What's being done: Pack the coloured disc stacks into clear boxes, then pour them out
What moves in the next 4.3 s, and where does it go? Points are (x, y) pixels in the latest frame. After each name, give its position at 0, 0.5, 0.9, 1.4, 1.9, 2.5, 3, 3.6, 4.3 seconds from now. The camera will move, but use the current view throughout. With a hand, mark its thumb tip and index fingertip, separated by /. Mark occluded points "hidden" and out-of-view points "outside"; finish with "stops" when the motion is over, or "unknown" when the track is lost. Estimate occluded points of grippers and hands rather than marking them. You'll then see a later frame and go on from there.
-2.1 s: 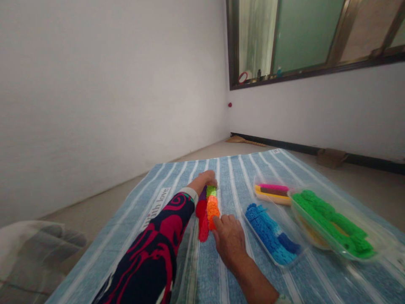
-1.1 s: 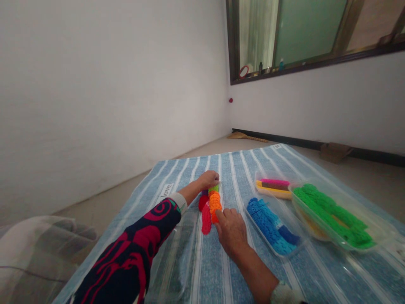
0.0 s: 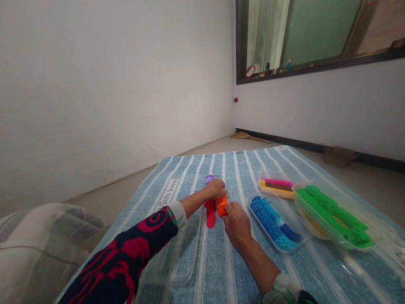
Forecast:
orange and lime-green disc stack: (222, 203) (223, 206) (222, 207) (221, 207) (201, 217) (185, 240) (178, 246) (178, 253) (178, 250)
left hand: (226, 192)/(224, 192) (227, 196)/(225, 195) (230, 195)/(225, 194) (224, 194)/(223, 195) (205, 201)/(205, 201) (192, 224)/(193, 222) (188, 231)/(191, 231) (183, 236)/(184, 234) (188, 228)/(182, 224)
right hand: (226, 215)/(224, 214) (226, 216)/(224, 214) (227, 215)/(225, 213) (224, 215)/(221, 208) (203, 228)/(199, 222) (188, 254)/(182, 244) (180, 258)/(177, 244) (182, 265)/(179, 256) (180, 273)/(178, 285)

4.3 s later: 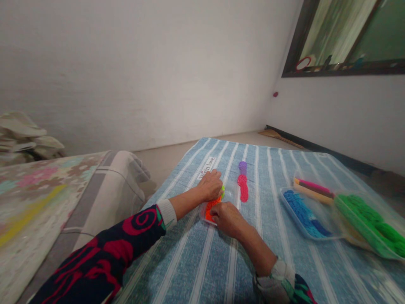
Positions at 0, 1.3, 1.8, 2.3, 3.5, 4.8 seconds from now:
left hand: (223, 192)/(217, 188) (217, 189)/(220, 182) (218, 194)/(220, 185) (225, 183)/(225, 179) (240, 167)/(236, 166) (247, 162)/(243, 162)
right hand: (217, 218)/(215, 225) (231, 202)/(226, 204) (256, 201)/(253, 201) (251, 202)/(247, 200) (242, 197)/(243, 196) (242, 196)/(243, 193)

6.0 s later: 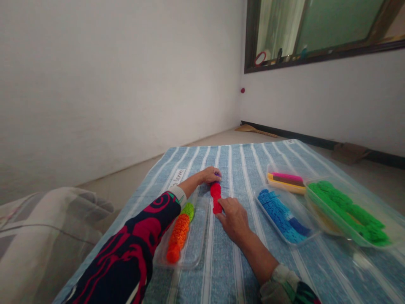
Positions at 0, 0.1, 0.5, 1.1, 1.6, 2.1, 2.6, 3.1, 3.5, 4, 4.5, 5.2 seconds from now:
red and purple disc stack: (216, 193) (216, 193) (216, 195) (216, 198) (216, 198) (215, 197) (217, 197) (215, 195) (192, 214) (187, 235) (188, 238) (190, 239)
left hand: (219, 180)/(221, 180) (219, 181)/(221, 180) (218, 185)/(221, 183) (219, 189)/(223, 189) (218, 192)/(222, 191) (217, 193)/(222, 190) (219, 192)/(224, 189) (218, 189)/(224, 186) (201, 198)/(208, 196) (199, 217)/(206, 215) (200, 219)/(205, 220) (200, 214)/(204, 212)
right hand: (218, 214)/(218, 208) (218, 214)/(217, 207) (218, 213)/(217, 207) (218, 212)/(216, 207) (220, 209)/(216, 207) (218, 210)/(213, 197) (219, 209)/(212, 199) (218, 207)/(211, 195) (199, 222)/(191, 207) (195, 243)/(188, 228) (197, 243)/(191, 235) (199, 245)/(196, 239)

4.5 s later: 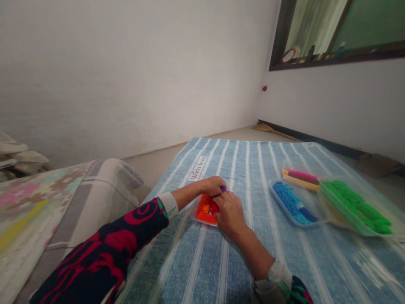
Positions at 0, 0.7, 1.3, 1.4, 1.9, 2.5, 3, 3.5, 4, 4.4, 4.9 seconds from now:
red and purple disc stack: (218, 198) (219, 198) (218, 201) (217, 203) (216, 203) (216, 203) (216, 203) (243, 219) (234, 221) (230, 222) (230, 222)
clear plastic box: (211, 208) (211, 208) (211, 208) (211, 208) (213, 205) (223, 210) (245, 226) stops
left hand: (219, 195)/(222, 196) (219, 191)/(222, 190) (212, 194)/(215, 195) (209, 201)/(211, 204) (201, 198)/(202, 193) (212, 216)/(215, 200) (226, 233)/(224, 223) (220, 195)/(222, 195) stops
right hand: (217, 210)/(213, 203) (218, 211)/(216, 207) (221, 210)/(219, 212) (222, 210)/(219, 212) (222, 213)/(218, 212) (243, 213)/(237, 197) (269, 221)/(259, 215) (261, 233)/(261, 237) (259, 235)/(261, 239) (257, 241)/(260, 245) (255, 243)/(255, 244)

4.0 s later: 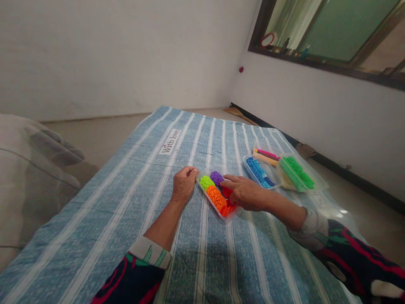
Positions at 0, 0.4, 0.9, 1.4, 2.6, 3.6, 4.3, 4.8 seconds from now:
right hand: (232, 202)/(233, 205) (231, 206)/(233, 209) (229, 208)/(229, 209) (233, 202)/(235, 206) (227, 200)/(229, 201) (230, 205)/(228, 202) (241, 198)/(239, 202) (228, 192)/(229, 190)

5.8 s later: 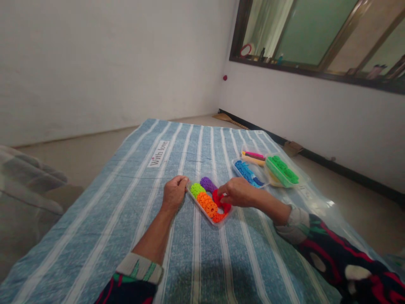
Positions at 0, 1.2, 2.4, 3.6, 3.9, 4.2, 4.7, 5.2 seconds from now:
clear plastic box: (211, 201) (211, 201) (208, 196) (205, 193) (205, 194) stops
clear plastic lid: hidden hidden (297, 211) (294, 214) (292, 215) (277, 233) (255, 233) (250, 228)
right hand: (223, 200)/(220, 200) (223, 207)/(224, 202) (227, 206)/(227, 190) (289, 228)/(282, 231) (290, 231)/(284, 234) (293, 256)/(289, 261) (279, 232)/(276, 237) (271, 231)/(266, 224)

